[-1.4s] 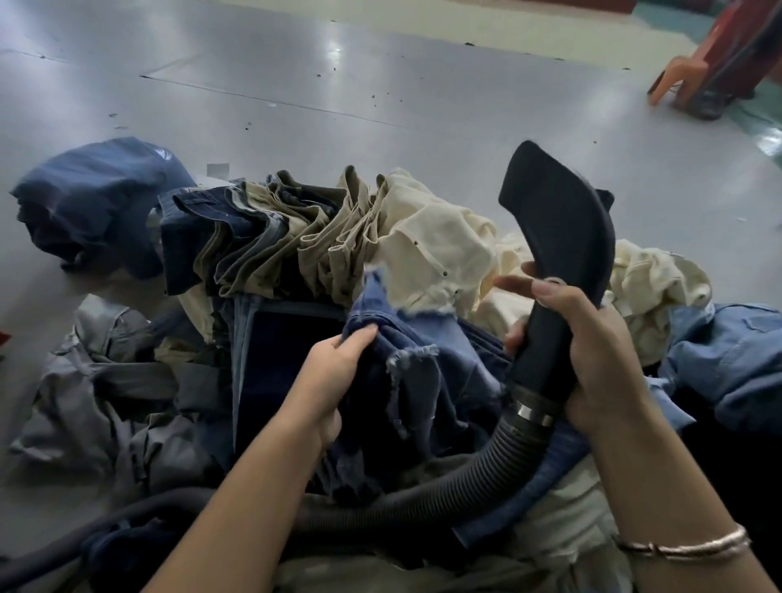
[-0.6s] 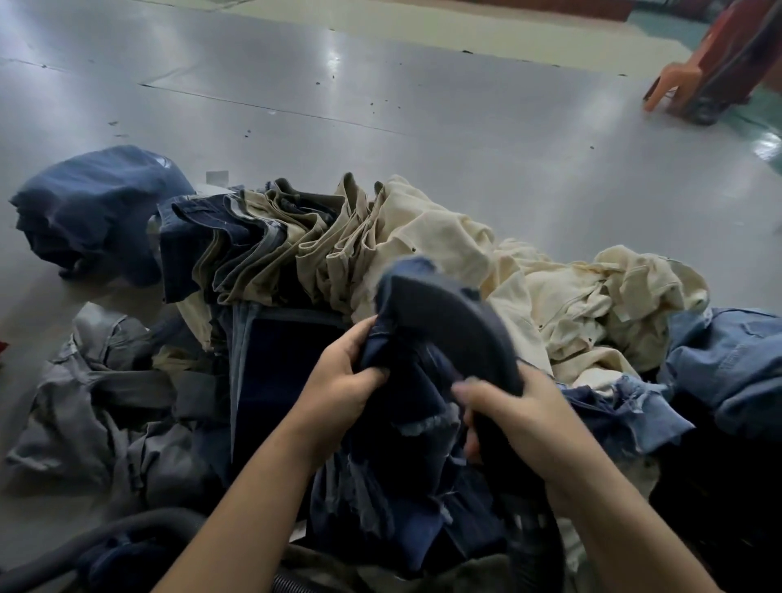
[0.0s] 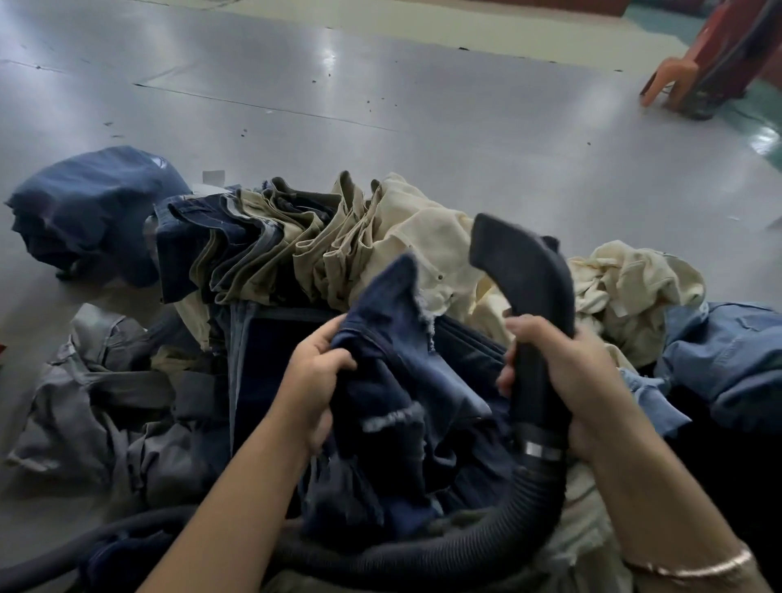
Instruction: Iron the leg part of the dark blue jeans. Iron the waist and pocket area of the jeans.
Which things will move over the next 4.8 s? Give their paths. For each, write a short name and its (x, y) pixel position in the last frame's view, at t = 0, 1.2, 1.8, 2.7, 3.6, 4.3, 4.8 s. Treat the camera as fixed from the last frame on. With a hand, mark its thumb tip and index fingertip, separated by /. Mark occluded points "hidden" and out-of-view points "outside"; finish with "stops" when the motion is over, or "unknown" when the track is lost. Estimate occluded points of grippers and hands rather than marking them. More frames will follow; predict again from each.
black handheld steamer head with hose: (540, 320) (513, 364) (574, 318) (517, 352) (494, 336) (498, 328) (488, 321)
dark blue frayed jeans: (391, 397) (369, 431) (405, 364) (402, 386) (385, 390) (396, 389) (397, 374)
left hand: (354, 367)/(374, 317) (326, 370)/(317, 348) (355, 265)/(367, 274) (408, 337)/(407, 334) (365, 349)/(345, 350) (361, 309)/(374, 327) (368, 300)/(393, 308)
right hand: (500, 324)/(505, 339) (482, 376)/(491, 392) (533, 369)/(529, 381) (483, 390)/(499, 400) (466, 386)/(473, 387) (470, 383)/(467, 379) (456, 376)/(457, 371)

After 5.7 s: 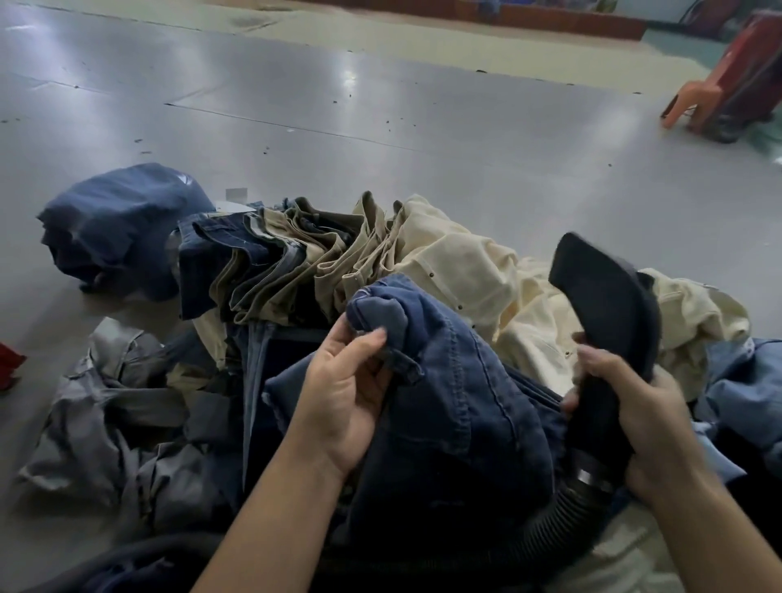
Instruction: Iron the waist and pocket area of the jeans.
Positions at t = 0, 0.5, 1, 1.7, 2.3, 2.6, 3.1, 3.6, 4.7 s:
black handheld steamer head with hose: (617, 330) (501, 381) (547, 349) (539, 388) (564, 373) (526, 370) (532, 372) (533, 365) (521, 382)
dark blue frayed jeans: (440, 410) (417, 442) (432, 443) (427, 467) (435, 454) (438, 455) (444, 454) (444, 455) (429, 442)
left hand: (385, 330)/(395, 296) (390, 362)/(407, 338) (400, 372)/(424, 366) (414, 345)/(422, 353) (402, 346)/(427, 336) (413, 356)/(438, 347) (409, 347)/(434, 336) (422, 352)/(450, 346) (394, 329)/(422, 319)
right hand: (573, 345)/(568, 360) (457, 430)/(486, 443) (517, 389)/(522, 412) (499, 433)/(522, 469) (536, 416)/(525, 451) (489, 379)/(498, 417) (497, 386)/(511, 435) (494, 374)/(509, 417) (504, 410)/(488, 409)

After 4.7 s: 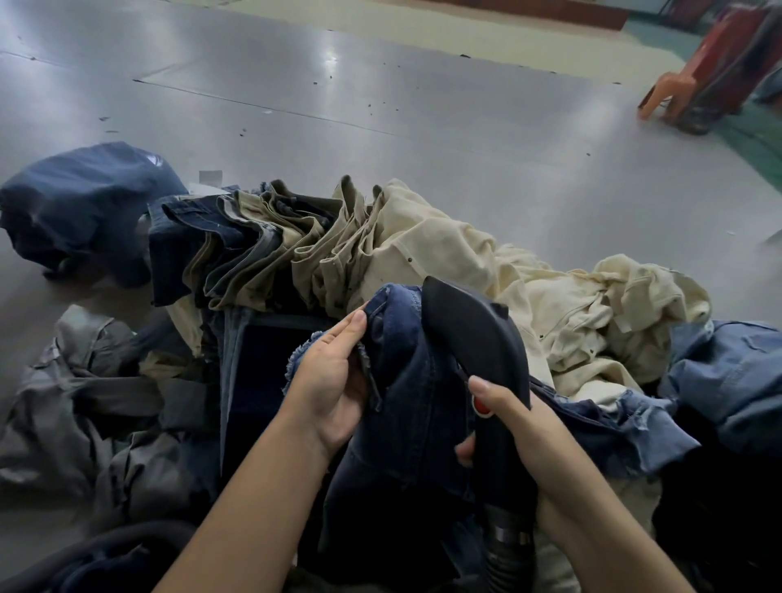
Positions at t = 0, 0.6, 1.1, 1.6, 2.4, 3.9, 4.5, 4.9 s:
black handheld steamer head with hose: (491, 361) (582, 308) (557, 321) (498, 331) (533, 316) (515, 361) (538, 364) (530, 367)
dark blue frayed jeans: (403, 422) (435, 398) (422, 405) (403, 415) (419, 403) (398, 393) (413, 384) (407, 389)
left hand: (369, 312)/(397, 301) (402, 349)/(422, 352) (354, 312)/(374, 301) (346, 312)/(373, 298) (362, 311)/(390, 298) (472, 415)/(466, 399) (447, 400)/(416, 397) (417, 407)/(416, 416)
right hand: (472, 387)/(460, 389) (548, 325)/(527, 330) (526, 329)/(517, 351) (461, 350)/(479, 387) (496, 338)/(496, 359) (480, 387)/(491, 411) (506, 392)/(511, 409) (497, 396)/(500, 406)

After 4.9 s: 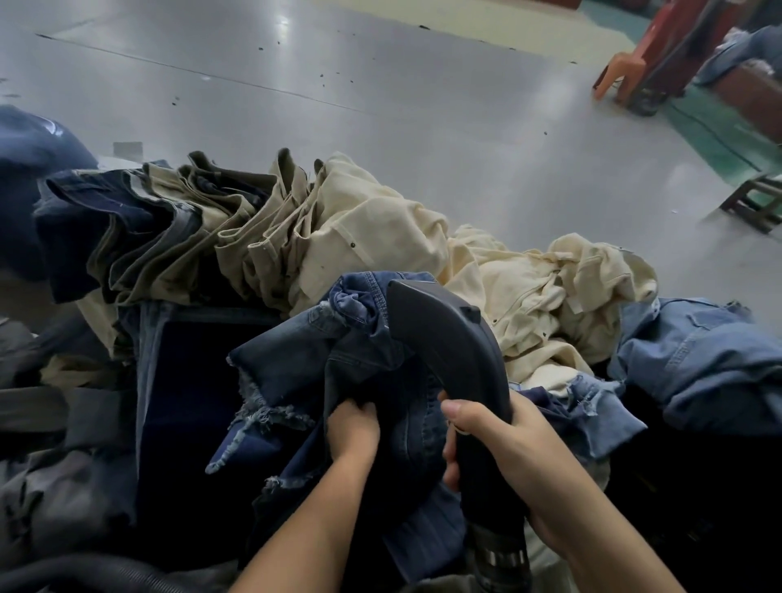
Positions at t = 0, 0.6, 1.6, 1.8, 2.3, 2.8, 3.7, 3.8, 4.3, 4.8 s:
black handheld steamer head with hose: (469, 367) (416, 380) (482, 329) (440, 402) (474, 378) (465, 393) (464, 349) (490, 342) (455, 403) (458, 351)
dark blue frayed jeans: (354, 385) (332, 423) (346, 418) (324, 427) (332, 410) (325, 429) (354, 430) (353, 429) (336, 436) (338, 430)
left hand: (365, 404)/(364, 413) (357, 357)/(377, 355) (290, 304)/(360, 328) (261, 283)/(330, 309) (275, 295)/(356, 319) (343, 376)/(369, 344) (356, 409)/(385, 372) (355, 406)/(380, 372) (336, 384)/(363, 356) (351, 373)/(370, 337)
right hand: (431, 404)/(438, 413) (395, 428)/(397, 412) (450, 359)/(436, 371) (424, 481)/(420, 469) (443, 442)/(440, 448) (435, 472)/(435, 473) (417, 383)/(448, 418) (440, 390)/(454, 416) (425, 463)/(440, 486) (424, 400)/(421, 394)

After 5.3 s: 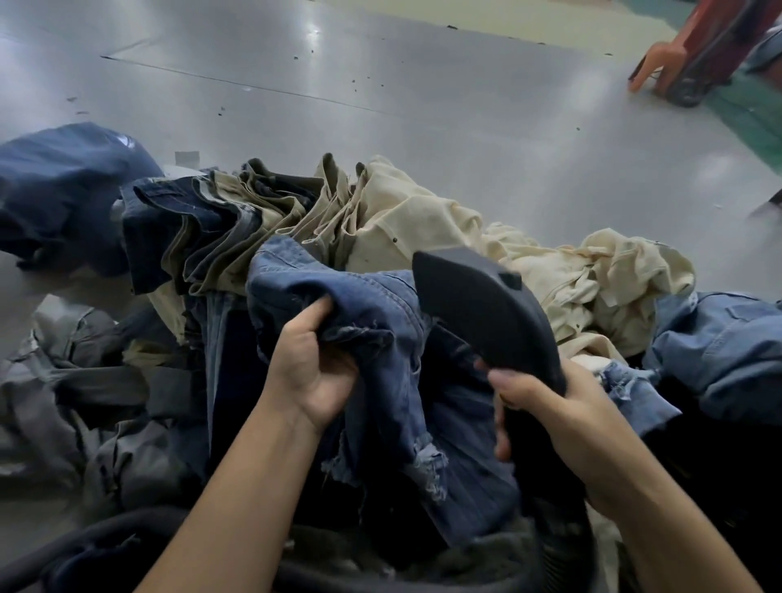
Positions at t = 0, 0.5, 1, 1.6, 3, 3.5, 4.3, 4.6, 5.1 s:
black handheld steamer head with hose: (511, 336) (490, 350) (462, 308) (472, 286) (501, 345) (487, 362) (491, 321) (420, 338) (488, 303)
dark blue frayed jeans: (373, 361) (363, 369) (382, 368) (398, 372) (371, 372) (374, 383) (388, 360) (366, 425) (389, 386)
left hand: (344, 285)/(377, 284) (345, 286)/(360, 277) (381, 322)/(414, 319) (391, 326)/(403, 340) (346, 295)/(376, 285) (360, 301)/(389, 287) (345, 315)/(358, 292) (363, 367)/(367, 348) (412, 403)/(404, 369)
right hand: (492, 382)/(480, 386) (464, 401)/(481, 421) (437, 349)/(431, 349) (445, 314)/(437, 323) (491, 396)/(479, 393) (480, 414)/(474, 420) (472, 357)/(440, 350) (404, 392)/(397, 380) (454, 344)/(433, 331)

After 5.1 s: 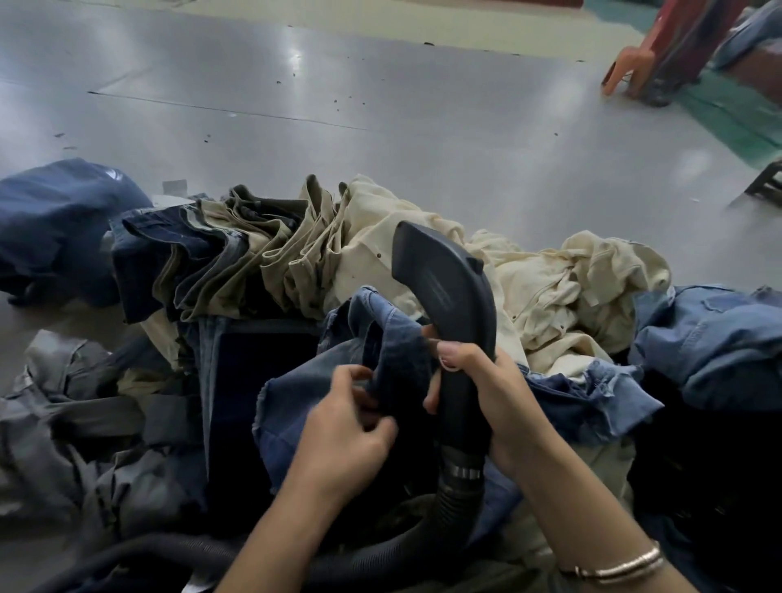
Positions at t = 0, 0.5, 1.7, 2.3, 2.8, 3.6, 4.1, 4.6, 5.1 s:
black handheld steamer head with hose: (459, 312) (472, 302) (511, 333) (536, 305) (450, 351) (496, 336) (511, 331) (563, 307) (594, 314)
dark blue frayed jeans: (373, 397) (343, 407) (347, 419) (346, 331) (321, 399) (366, 368) (372, 380) (420, 391) (432, 397)
left hand: (398, 412)/(387, 380) (321, 304)/(362, 312) (298, 319)/(332, 317) (291, 214)/(307, 216) (357, 409)/(368, 366) (290, 322)/(279, 307) (436, 363)/(399, 343) (504, 396)/(504, 390) (468, 309)/(457, 327)
right hand: (430, 353)/(412, 342) (449, 350)/(421, 336) (467, 391)/(472, 378) (507, 352)/(490, 346) (421, 381)/(428, 386) (457, 384)/(474, 396) (476, 377)/(487, 400) (554, 348)/(522, 363) (551, 361)/(546, 366)

